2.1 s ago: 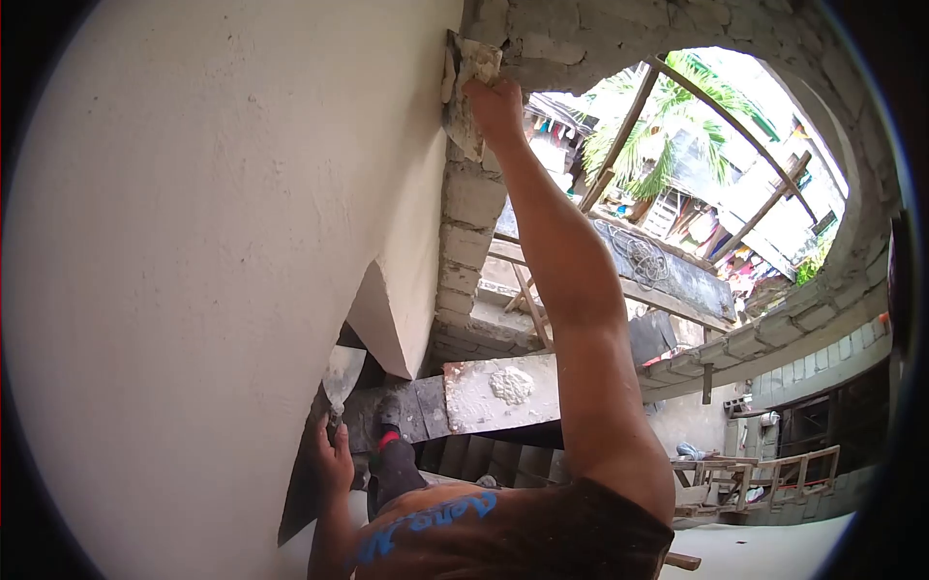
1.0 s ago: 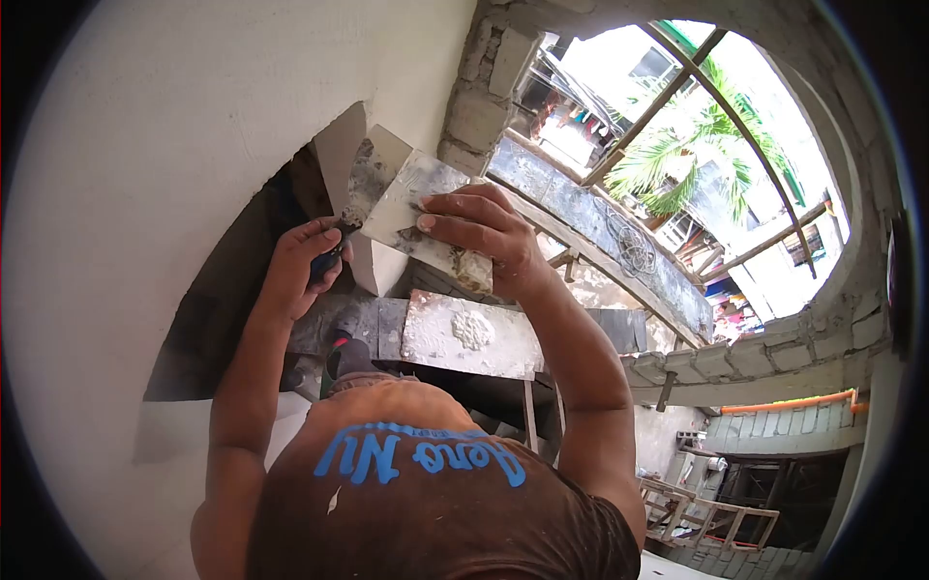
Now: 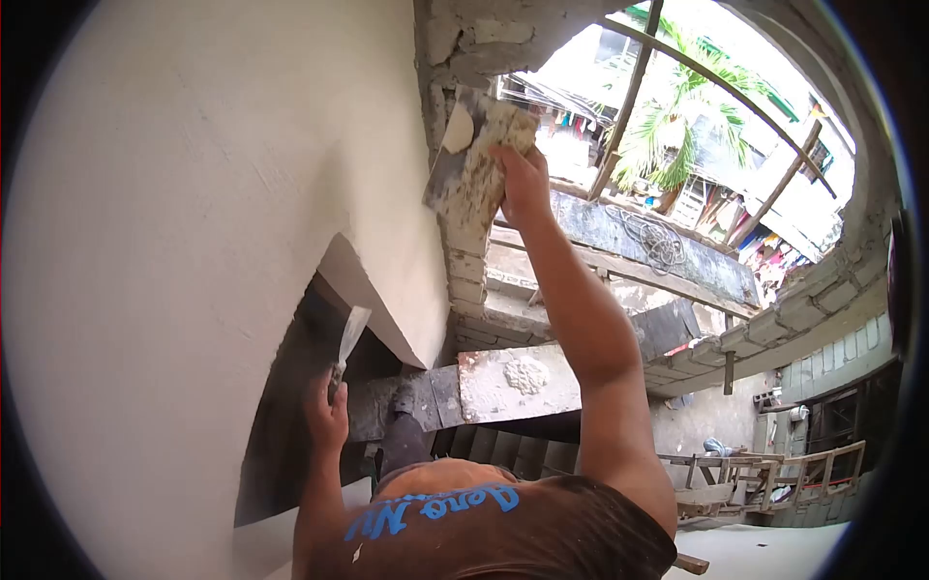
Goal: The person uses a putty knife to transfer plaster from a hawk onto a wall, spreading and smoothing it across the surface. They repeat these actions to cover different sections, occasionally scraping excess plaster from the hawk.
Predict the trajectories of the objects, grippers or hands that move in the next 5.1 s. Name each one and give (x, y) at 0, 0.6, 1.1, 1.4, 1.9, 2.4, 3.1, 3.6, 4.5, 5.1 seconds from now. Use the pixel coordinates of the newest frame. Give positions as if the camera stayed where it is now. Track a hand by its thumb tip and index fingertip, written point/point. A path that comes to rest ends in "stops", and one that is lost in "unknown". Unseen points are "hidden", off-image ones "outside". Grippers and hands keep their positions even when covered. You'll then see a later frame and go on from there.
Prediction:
rectangular steel plastering trowel: (476, 159) (423, 73) (368, 118) (318, 192) (445, 397) (547, 300) (468, 90) (434, 59) (325, 175) (452, 399)
putty knife with dark handle: (347, 345) (330, 350) (345, 363) (354, 362) (381, 325) (424, 316) (346, 351) (322, 362) (354, 377) (384, 360)
left hand: (343, 387)/(333, 368) (325, 392)/(315, 378) (342, 412)/(331, 395) (352, 416)/(340, 396) (367, 379)/(375, 373) (401, 406)/(395, 368) (341, 398)/(329, 380) (318, 403)/(305, 392) (354, 428)/(342, 411) (377, 422)/(382, 404)
right hand: (494, 148)/(492, 142) (420, 64)/(429, 72) (359, 105)/(375, 116) (326, 194)/(330, 170) (470, 428)/(439, 409) (564, 288)/(558, 270) (479, 79)/(479, 73) (432, 44)/(443, 52) (302, 153)/(317, 144) (486, 429)/(450, 436)

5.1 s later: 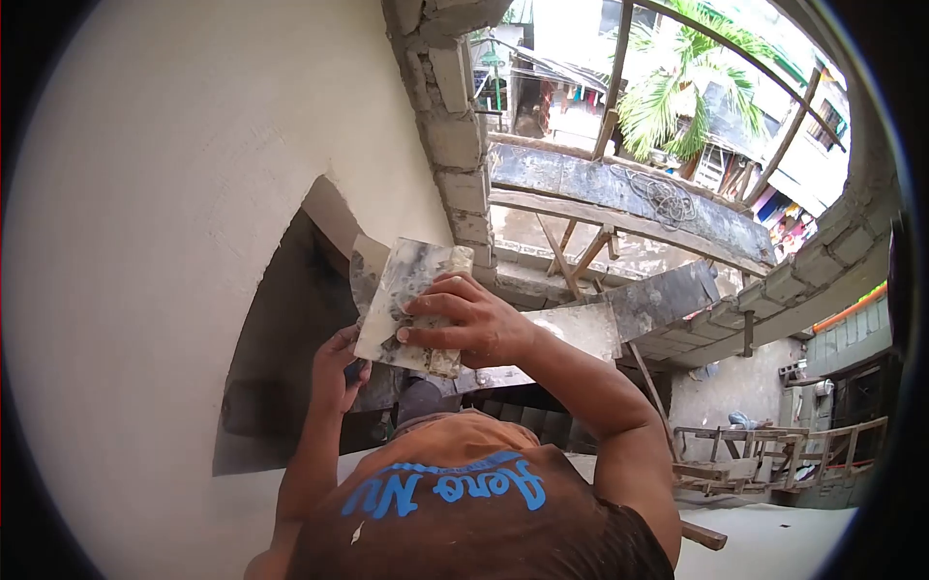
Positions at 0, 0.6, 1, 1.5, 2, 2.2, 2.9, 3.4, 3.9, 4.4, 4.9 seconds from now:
rectangular steel plastering trowel: (414, 304) (484, 306) (462, 223) outside (373, 2) (352, 17) (267, 169) (454, 241) (435, 109) (406, 153) (409, 264)
putty knife with dark handle: (364, 286) (421, 289) (370, 289) (330, 319) (331, 311) (336, 314) (339, 296) (361, 288) (335, 334) (322, 323) (328, 299)
left hand: (357, 345)/(364, 330) (396, 335)/(388, 307) (348, 333)/(343, 312) (328, 355)/(318, 344) (328, 351)/(317, 338) (333, 358)/(321, 346) (343, 353)/(342, 335) (336, 345)/(346, 327) (320, 364)/(328, 361) (307, 348)/(312, 347) (321, 334)/(323, 327)
right hand: (455, 344)/(407, 337) (515, 288)/(503, 284) (485, 204)/(477, 194) outside outside (340, 6)/(353, 5) (280, 199)/(263, 171) (474, 263)/(454, 234) (435, 124)/(438, 116) (404, 172)/(404, 154) (409, 270)/(406, 257)

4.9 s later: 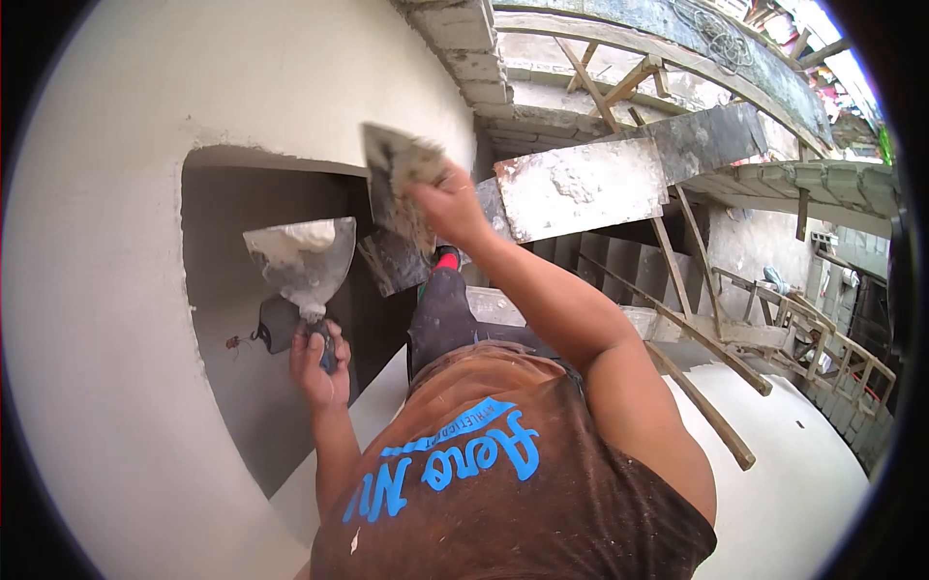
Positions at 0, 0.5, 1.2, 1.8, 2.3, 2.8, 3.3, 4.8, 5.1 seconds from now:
rectangular steel plastering trowel: (402, 183) (476, 274) outside (269, 123) (417, 277) (489, 274) (444, 157) (384, 157) (415, 163)
putty knife with dark handle: (305, 275) (413, 286) (332, 291) (334, 279) (338, 279) (426, 282) (338, 284) (343, 274) (336, 276)
left hand: (315, 335)/(315, 314) (386, 322)/(376, 304) (333, 339)/(319, 321) (341, 334)/(325, 315) (350, 356)/(356, 331) (403, 338)/(388, 314) (334, 330)/(324, 308) (337, 317)/(326, 299) (331, 318)/(321, 300)
right hand: (404, 192)/(393, 171) (499, 239)/(485, 237) outside (301, 149)/(281, 118) (443, 314)/(409, 318) (511, 255)/(502, 246) (451, 169)/(446, 156) (397, 175)/(393, 159) (424, 182)/(417, 158)

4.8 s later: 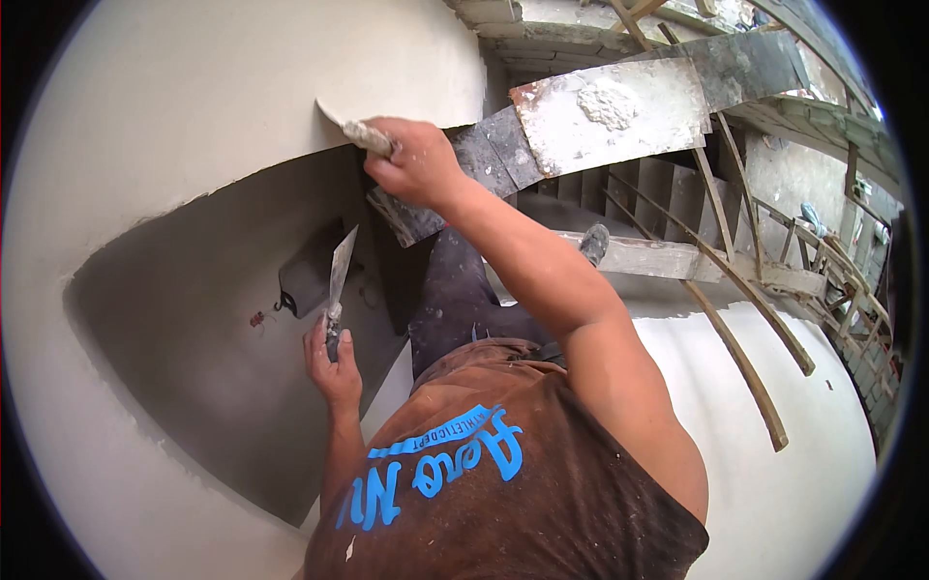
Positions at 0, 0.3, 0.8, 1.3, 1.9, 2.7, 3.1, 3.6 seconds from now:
rectangular steel plastering trowel: (356, 130) (405, 121) (439, 131) (430, 124) (392, 154) (422, 162) (408, 178) (429, 140)
putty knife with dark handle: (340, 281) (333, 283) (323, 271) (321, 287) (329, 290) (333, 279) (337, 274) (340, 275)
right hand: (380, 153)/(370, 130) (423, 143)/(408, 116) (448, 151)/(440, 130) (429, 105)/(437, 111) (409, 161)/(394, 138) (419, 189)/(412, 161) (417, 198)/(403, 169) (433, 156)/(429, 138)

